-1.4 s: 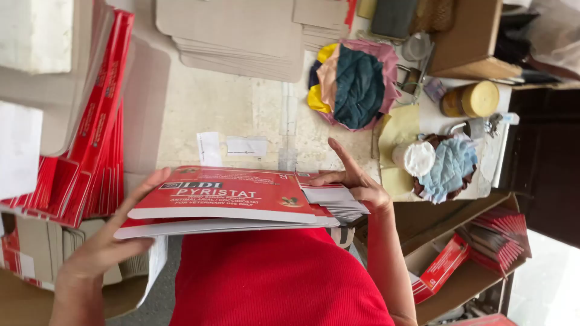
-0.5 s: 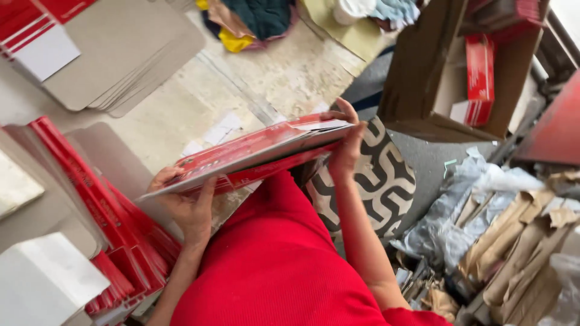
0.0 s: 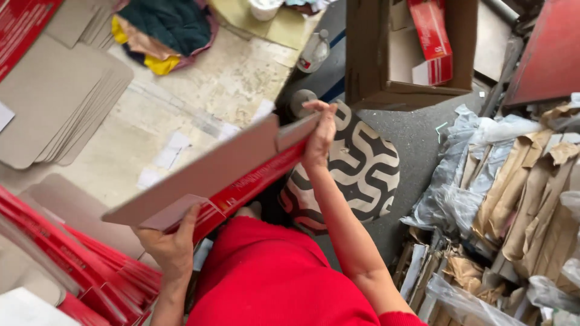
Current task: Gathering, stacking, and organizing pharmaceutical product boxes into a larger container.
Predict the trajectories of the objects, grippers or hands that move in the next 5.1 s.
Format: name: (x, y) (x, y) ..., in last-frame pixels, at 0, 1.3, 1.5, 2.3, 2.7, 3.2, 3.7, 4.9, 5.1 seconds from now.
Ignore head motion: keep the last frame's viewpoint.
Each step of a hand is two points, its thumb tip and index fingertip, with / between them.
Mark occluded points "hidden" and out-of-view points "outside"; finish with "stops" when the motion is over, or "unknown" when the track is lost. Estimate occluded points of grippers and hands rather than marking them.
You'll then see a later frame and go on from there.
stack of flat red Pyristat cartons: (222, 177) (534, 90) (523, 80) outside outside outside outside stops
left hand: (193, 206)/(158, 200) (437, 132)/(434, 115) (381, 59)/(375, 54) (343, 19)/(331, 13) (349, 17)/(340, 24) (337, 22)/(327, 24) (331, 35)/(323, 45) (336, 42)/(329, 51) (338, 40)/(330, 51)
right hand: (336, 109)/(310, 106) (493, 123)/(481, 115) (514, 108)/(514, 98) outside (393, 1)/(362, 8) (380, 33)/(350, 24) (341, 15)/(325, 13) (333, 10)/(329, 14) (337, 1)/(333, 6)

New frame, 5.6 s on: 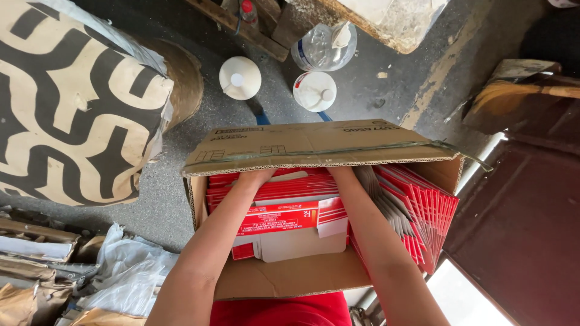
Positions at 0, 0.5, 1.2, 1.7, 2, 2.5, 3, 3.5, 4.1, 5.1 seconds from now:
left hand: (283, 148)/(278, 140) (281, 139)/(276, 137) (249, 132)/(258, 133) (261, 150)/(260, 140) (255, 147)/(257, 142) (259, 150)/(260, 146) (250, 161)/(244, 144) (114, 296)/(123, 267) outside unknown
right hand: (347, 159)/(343, 154) (349, 169)/(344, 163) (303, 132)/(299, 130) (295, 136)/(294, 129) (280, 148)/(277, 135) (269, 152)/(266, 141) (276, 168)/(275, 145) (211, 279)/(195, 257) outside unknown

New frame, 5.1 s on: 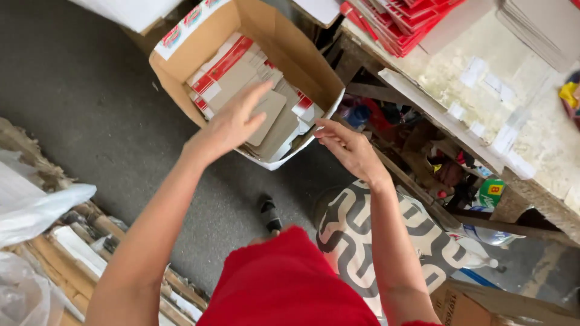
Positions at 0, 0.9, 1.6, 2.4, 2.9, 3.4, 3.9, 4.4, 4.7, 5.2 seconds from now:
stack of flat red Pyristat cartons: hidden outside outside outside outside (519, 0) outside (517, 99) (525, 90) (498, 96)
left hand: (265, 120)/(270, 87) outside outside outside outside outside (526, 29)/(560, 1) (457, 83)/(465, 73) (505, 58)/(502, 10) (483, 38)/(475, 33)
right hand: (326, 140)/(319, 121) outside outside outside unknown

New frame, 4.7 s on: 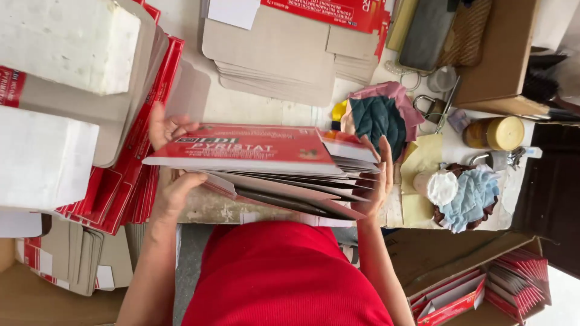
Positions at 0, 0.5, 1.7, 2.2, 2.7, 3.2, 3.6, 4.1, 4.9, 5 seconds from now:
stack of flat red Pyristat cartons: (267, 168) (256, 169) (267, 164) (268, 162) (268, 153) (273, 150) (279, 150) (280, 148) (274, 150) (273, 151)
left hand: (206, 175)/(164, 105) (172, 153)/(181, 112) (182, 154)/(181, 109) (189, 161)/(202, 127) (184, 167)/(200, 146) (202, 189)/(201, 153) (166, 188)/(194, 162) (168, 196)/(183, 156) (170, 214)/(189, 168) (168, 216)/(187, 166)
right hand: (383, 164)/(384, 139) (379, 137)/(392, 114) (390, 171)/(395, 147) (384, 177)/(389, 154) (382, 186)/(389, 162) (385, 190)/(387, 167) (392, 198)/(392, 176) (387, 204)/(390, 181) (390, 211)/(381, 183) (388, 212)/(379, 182)

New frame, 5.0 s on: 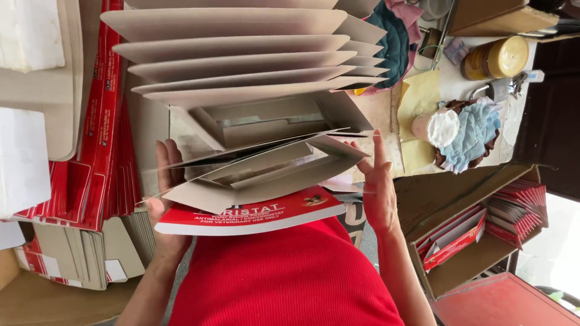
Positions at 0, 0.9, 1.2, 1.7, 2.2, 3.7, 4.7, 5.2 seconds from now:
stack of flat red Pyristat cartons: (254, 113) (260, 98) (248, 187) (267, 183) (289, 52) (342, 21) stops
stack of flat red Pyristat cartons: hidden hidden hidden hidden hidden outside (78, 162) (233, 190)
left hand: (144, 202)/(160, 145) (213, 232)/(132, 169) (211, 199)/(183, 167) (215, 202)/(200, 182) (210, 62)/(200, 55) outside unknown
right hand: (391, 166)/(378, 135) outside (281, 190)/(244, 160) (387, 145)/(348, 138) (398, 59)/outside (191, 102)/(181, 59) (162, 164)/(197, 59) (345, 194)/(371, 130)

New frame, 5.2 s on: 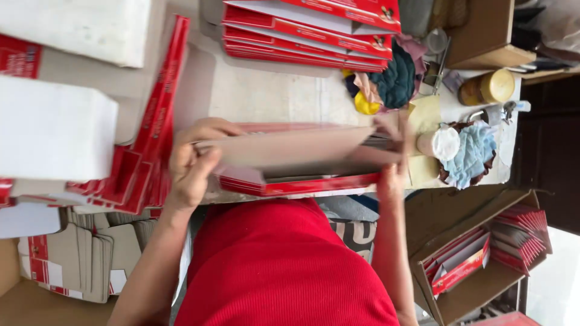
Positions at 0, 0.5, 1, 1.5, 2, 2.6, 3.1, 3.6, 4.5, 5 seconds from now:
stack of flat red Pyristat cartons: (299, 158) (301, 140) (295, 125) (288, 131) (285, 135) (288, 135) (290, 132) (283, 135) (300, 113) (300, 101)
left hand: (217, 150)/(225, 138) (222, 128)/(237, 95) (219, 142)/(216, 107) (234, 151)/(220, 130) (230, 158)/(220, 133) (238, 156)/(227, 131) (238, 159)/(229, 138) (222, 183)/(218, 168) (218, 168)/(208, 130) (200, 179)/(190, 122)
right hand: (391, 168)/(406, 119) (408, 122)/(395, 101) (399, 125)/(401, 105) (397, 133)/(406, 112) (393, 140)/(408, 124) (391, 142)/(400, 125) (394, 142)/(401, 125) (386, 153)/(401, 128) (410, 149)/(421, 132) (420, 56)/(474, 7)

